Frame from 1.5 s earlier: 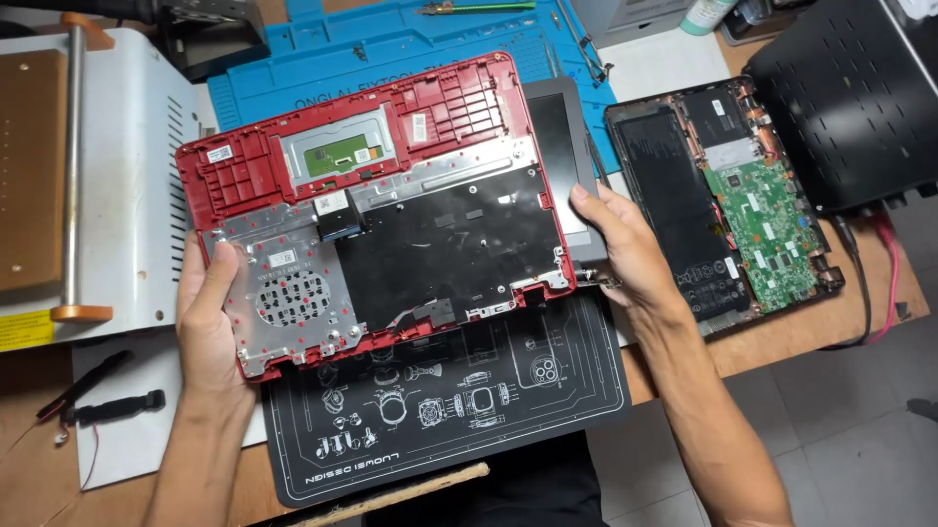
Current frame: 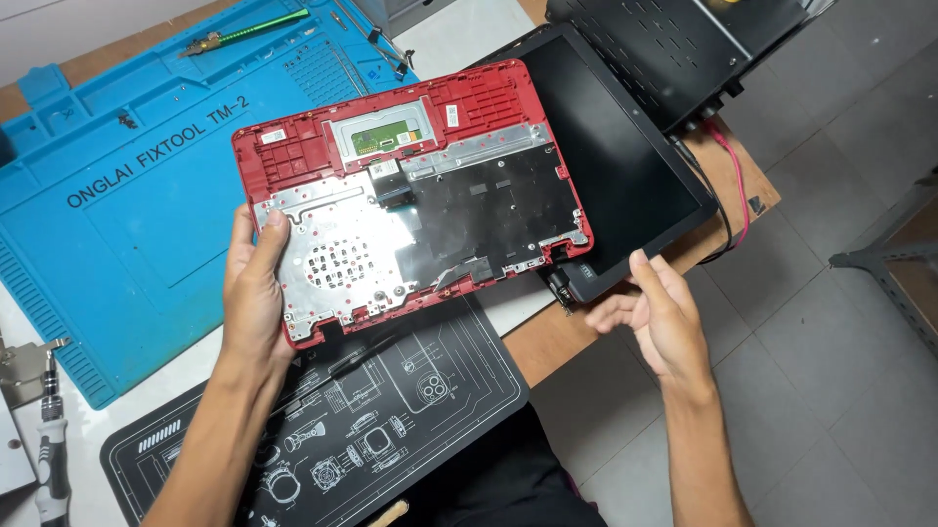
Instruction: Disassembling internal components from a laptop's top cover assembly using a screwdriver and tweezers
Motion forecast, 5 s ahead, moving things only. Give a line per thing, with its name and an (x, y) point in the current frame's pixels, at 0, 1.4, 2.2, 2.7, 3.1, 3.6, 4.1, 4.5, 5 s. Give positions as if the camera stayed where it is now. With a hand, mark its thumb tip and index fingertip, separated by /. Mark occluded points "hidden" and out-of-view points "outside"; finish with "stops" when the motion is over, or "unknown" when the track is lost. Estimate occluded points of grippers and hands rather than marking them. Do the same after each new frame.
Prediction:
red laptop top cover: (413, 205) (201, 178) (220, 254) (210, 241) (176, 256) (211, 286) (214, 287) (222, 288) (225, 288)
black screwdriver with blue cap: (366, 351) (366, 351) (366, 351) (362, 354) (377, 382) (102, 264) outside outside outside
left hand: (276, 210)/(278, 201) (29, 311)/(83, 254) (107, 299)/(149, 294) (78, 297)/(131, 285) (67, 298)/(116, 271) (112, 295)/(152, 267) (125, 302)/(147, 261) (140, 299)/(123, 263) (141, 298)/(121, 265)
right hand: (637, 260)/(619, 265) (283, 220)/(285, 170) (303, 197)/(286, 192) (396, 363)/(373, 337) (419, 377)/(407, 361) (113, 253)/(63, 213) outside outside outside

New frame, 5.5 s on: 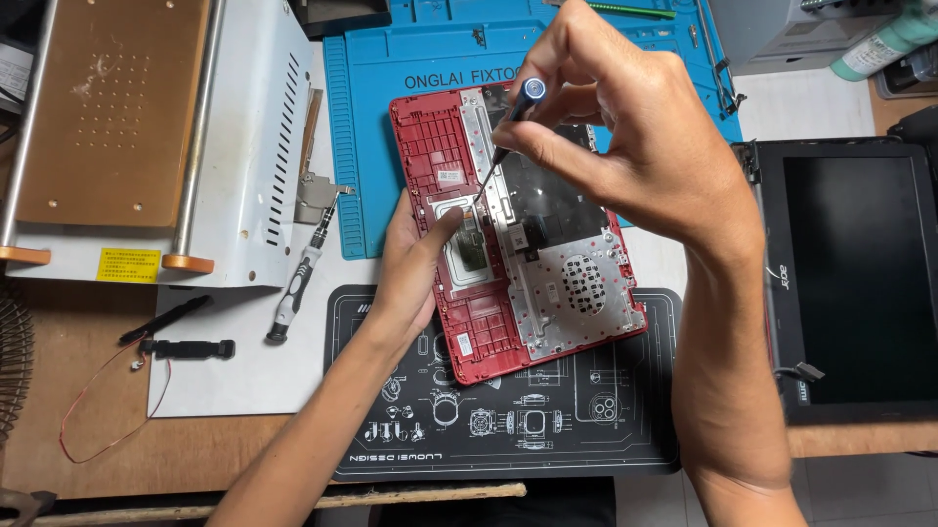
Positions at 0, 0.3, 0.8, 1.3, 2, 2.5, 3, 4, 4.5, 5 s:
black screwdriver with blue cap: (503, 145) (510, 137) (504, 118) (513, 115) (508, 114) (508, 114) (508, 116) (514, 111) (516, 117) (523, 116)
left hand: (461, 208)/(441, 164) (465, 208)/(438, 164) (463, 208)/(441, 165) (464, 209)/(440, 166) (462, 210)/(428, 160) (464, 205)/(388, 142) (466, 206)/(469, 182) (470, 207)/(469, 189) (475, 211)/(469, 191) (456, 218)/(448, 197)
right hand: (503, 124)/(533, 97) (507, 129)/(547, 92) (497, 108)/(541, 37) (515, 100)/(556, 48) (530, 89)/(538, 38) (520, 96)/(538, 49) (507, 95)/(533, 45) (529, 75)/(546, 17) (535, 71)/(552, 15) (547, 71)/(570, 12)

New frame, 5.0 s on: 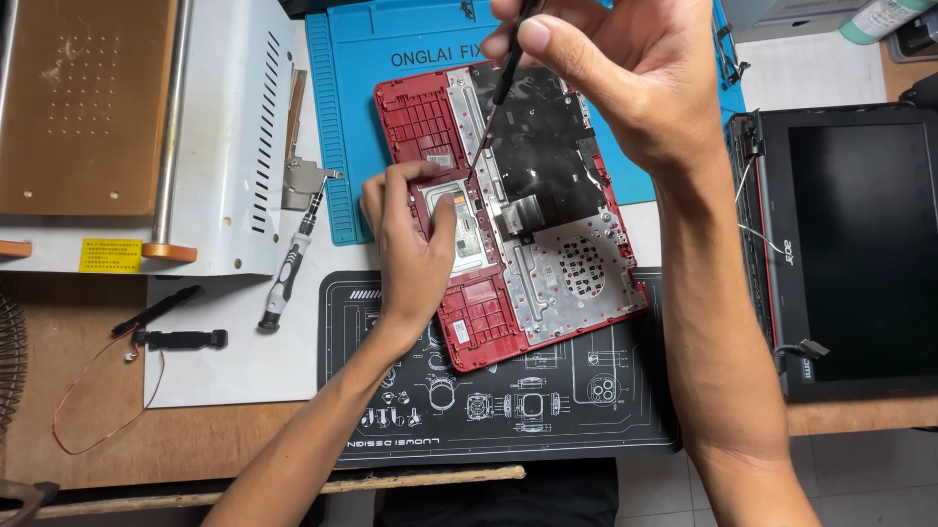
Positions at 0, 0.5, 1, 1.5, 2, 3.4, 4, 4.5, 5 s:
black screwdriver with blue cap: (504, 82) (517, 82) (546, 79) (557, 74) (580, 67) (456, 19) (426, 18) stops
metal tweezers: hidden hidden hidden hidden hidden (685, 89) (632, 37) (606, 41) (600, 42)
left hand: (446, 199)/(437, 176) (455, 200)/(437, 167) (457, 201)/(439, 165) (451, 217)/(459, 173) (481, 207)/(476, 154) (469, 12)/(464, 18) (424, 0)/(436, 26) outside/(429, 22) outside/(423, 23)
right hand: (529, 32)/outside (537, 28)/outside (561, 18)/(543, 9) outside/(549, 21) outside (671, 84)/(696, 72) (624, 63)/(616, 33) (612, 60)/(598, 36) (609, 63)/(594, 39)

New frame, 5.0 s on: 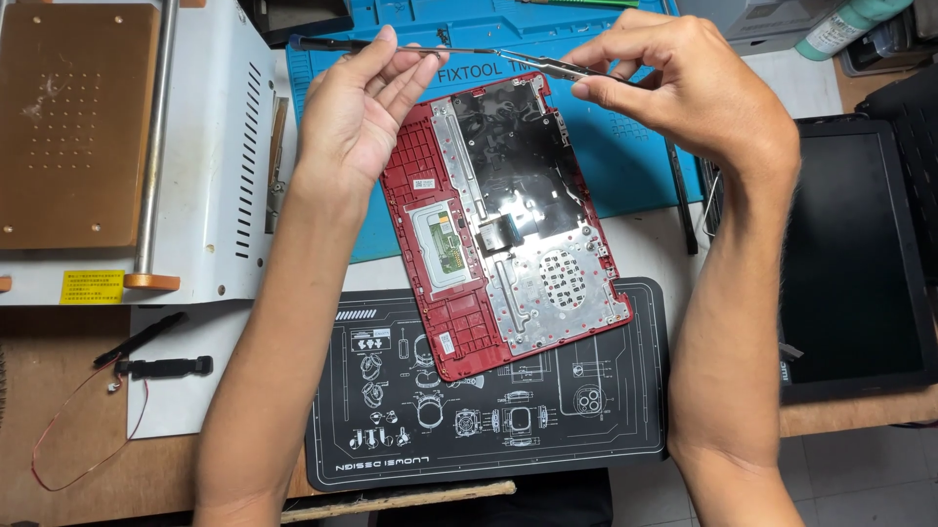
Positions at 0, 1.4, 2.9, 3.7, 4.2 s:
black screwdriver with blue cap: (393, 47) (382, 42) (377, 39) (378, 35) (372, 31)
metal tweezers: (564, 69) (559, 69) (561, 72) (582, 44) (580, 53)
left hand: (391, 32)/(397, 54) (384, 34)/(384, 31) (384, 41)/(371, 27) (378, 20)/(385, 45) (375, 19)/(373, 37)
right hand: (574, 89)/(560, 66) (573, 89)/(560, 73) (570, 88)/(568, 82) (577, 58)/(569, 41) (578, 66)/(566, 46)

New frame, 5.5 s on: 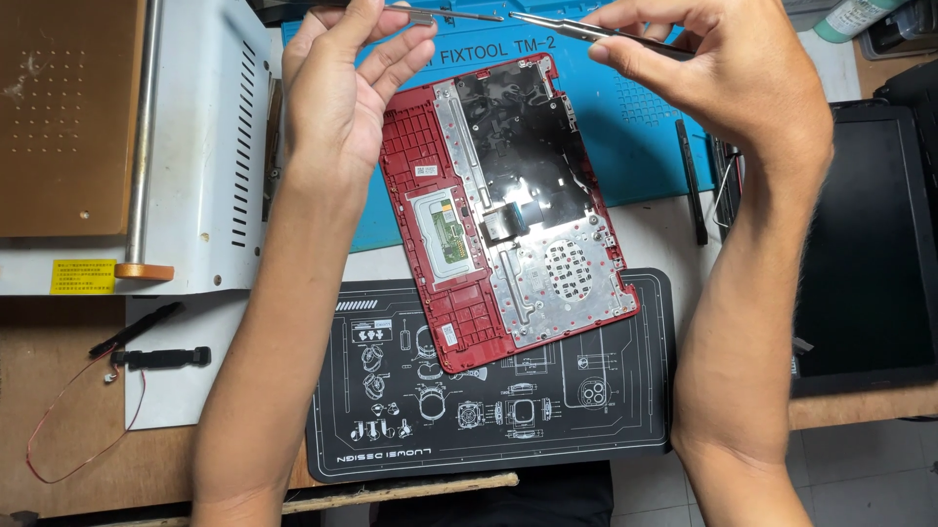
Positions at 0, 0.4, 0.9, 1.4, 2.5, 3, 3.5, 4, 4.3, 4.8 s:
black screwdriver with blue cap: (393, 9) (386, 5) (377, 6) (390, 7) (395, 9) (398, 10) (412, 10) (414, 11) (414, 11) (432, 17)
metal tweezers: (598, 34) (687, 7) (673, 42) (666, 45) (659, 48) (657, 47) (656, 53) (657, 53) (670, 48) (662, 84)
right hand: (597, 47)/(594, 30) (675, 12)/(707, 27) (674, 51)/(680, 49) (673, 56)/(672, 50) (667, 59)/(666, 55) (666, 60)/(666, 50) (664, 61)/(664, 58) (659, 66)/(664, 58) (672, 63)/(675, 51) (655, 81)/(675, 75)

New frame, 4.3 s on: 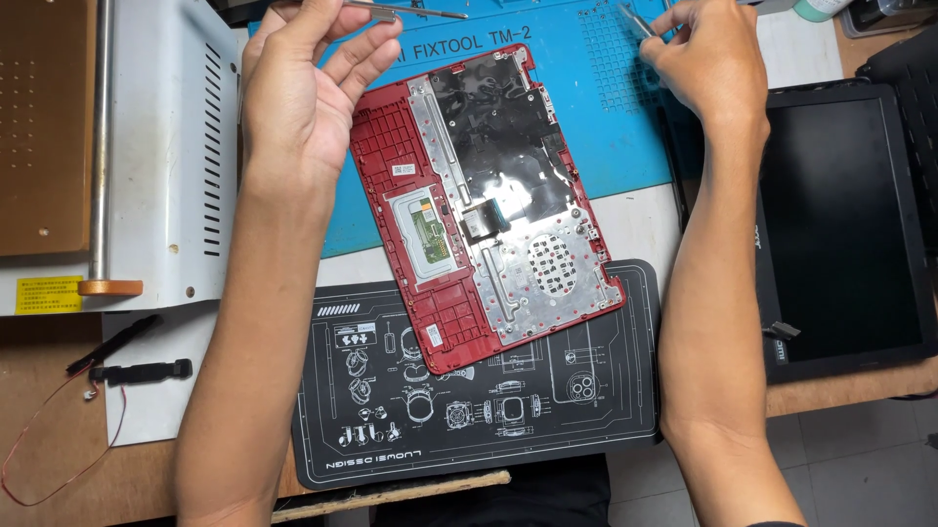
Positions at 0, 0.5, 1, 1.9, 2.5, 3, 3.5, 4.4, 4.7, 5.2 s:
black screwdriver with blue cap: (378, 6) (396, 11) (400, 12) (409, 15) (417, 17) (436, 33) (424, 88) (460, 111) (465, 132) (455, 155)
metal tweezers: (649, 34) (643, 71) (640, 75) (632, 70) (622, 72) (640, 71) (638, 96) stops
left hand: outside/(328, 4) outside/(336, 3) outside outside outside outside (450, 151)/(442, 138) (465, 188)/(450, 181) (453, 196)/(464, 200) (466, 197)/(444, 205)
right hand: (652, 49)/(654, 37) (636, 68)/(655, 62) (630, 76)/(640, 63) (623, 69)/(629, 56) (615, 74)/(619, 61) (632, 66)/(657, 59) (582, 14)/(618, 31) (453, 121)/(478, 104) (453, 154)/(457, 105) (450, 190)/(427, 146)

